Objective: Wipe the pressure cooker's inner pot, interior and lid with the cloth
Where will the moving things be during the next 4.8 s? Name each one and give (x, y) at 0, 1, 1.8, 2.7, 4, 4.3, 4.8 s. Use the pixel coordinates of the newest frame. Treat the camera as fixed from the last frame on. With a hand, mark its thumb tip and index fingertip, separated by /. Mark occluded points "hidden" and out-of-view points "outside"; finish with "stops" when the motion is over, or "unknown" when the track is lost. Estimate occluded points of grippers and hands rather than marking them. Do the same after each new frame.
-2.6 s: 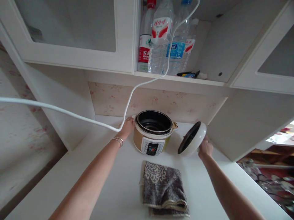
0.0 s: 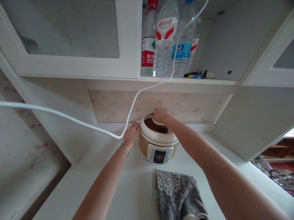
gray patterned cloth: (180, 197) (180, 197) (175, 193) (156, 111) (174, 132) (174, 128) (175, 133)
left hand: (138, 127)/(140, 124) (140, 135)/(143, 133) (172, 203)/(181, 190) (149, 115)/(153, 109) (167, 144)/(167, 130) (151, 136)/(150, 126) (150, 135)/(151, 127)

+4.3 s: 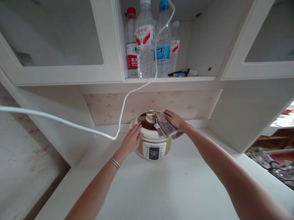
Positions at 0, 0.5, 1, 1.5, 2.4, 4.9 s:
gray patterned cloth: (166, 125) (165, 129) (142, 126) (140, 123) (166, 111) (166, 124)
left hand: (142, 133)/(142, 125) (142, 133)/(142, 125) (133, 136)/(131, 130) (123, 134)/(122, 130) (142, 127)/(144, 123) (136, 132)/(138, 131)
right hand: (165, 115)/(163, 113) (161, 131)/(162, 123) (137, 133)/(133, 130) (130, 129)/(130, 126) (168, 102)/(166, 104) (168, 121)/(169, 118)

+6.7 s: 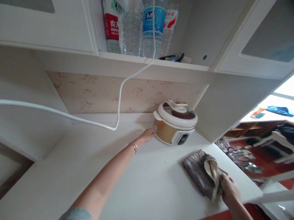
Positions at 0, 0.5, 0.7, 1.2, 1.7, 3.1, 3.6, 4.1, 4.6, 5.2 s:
left hand: (157, 133)/(155, 130) (121, 160)/(123, 162) (120, 161)/(122, 162) (119, 162)/(122, 164) (119, 174)/(126, 171) (118, 176)/(126, 170) stops
right hand: (218, 169)/(220, 166) (199, 172)/(195, 167) unknown

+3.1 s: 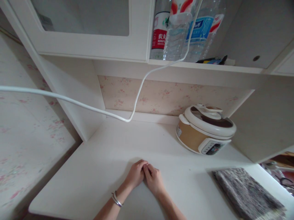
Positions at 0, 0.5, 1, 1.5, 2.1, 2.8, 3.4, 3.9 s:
left hand: (144, 168)/(151, 165) (144, 168)/(150, 166) (143, 169)/(151, 166) (144, 169)/(151, 166) (144, 169)/(151, 166) (144, 169)/(151, 167) (144, 169)/(151, 166) (148, 157)/(150, 159)
right hand: (145, 166)/(142, 171) (145, 166)/(142, 171) (145, 166)/(142, 171) (145, 166)/(142, 171) (145, 166)/(142, 171) (145, 166)/(142, 171) (145, 166)/(142, 171) (167, 164)/(168, 176)

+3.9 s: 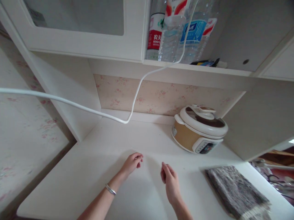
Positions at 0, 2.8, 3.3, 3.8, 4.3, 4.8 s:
gray patterned cloth: (237, 193) hidden (119, 171) (87, 176) stops
left hand: (143, 156)/(145, 158) (103, 165)/(103, 173) (129, 175)/(132, 168) (100, 179)/(104, 174) (151, 168)/(149, 167) (148, 165)/(143, 170)

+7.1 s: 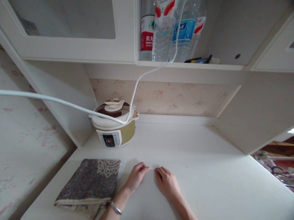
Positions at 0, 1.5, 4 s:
left hand: (150, 168)/(146, 172) (143, 190)/(139, 201) (148, 153)/(146, 144)

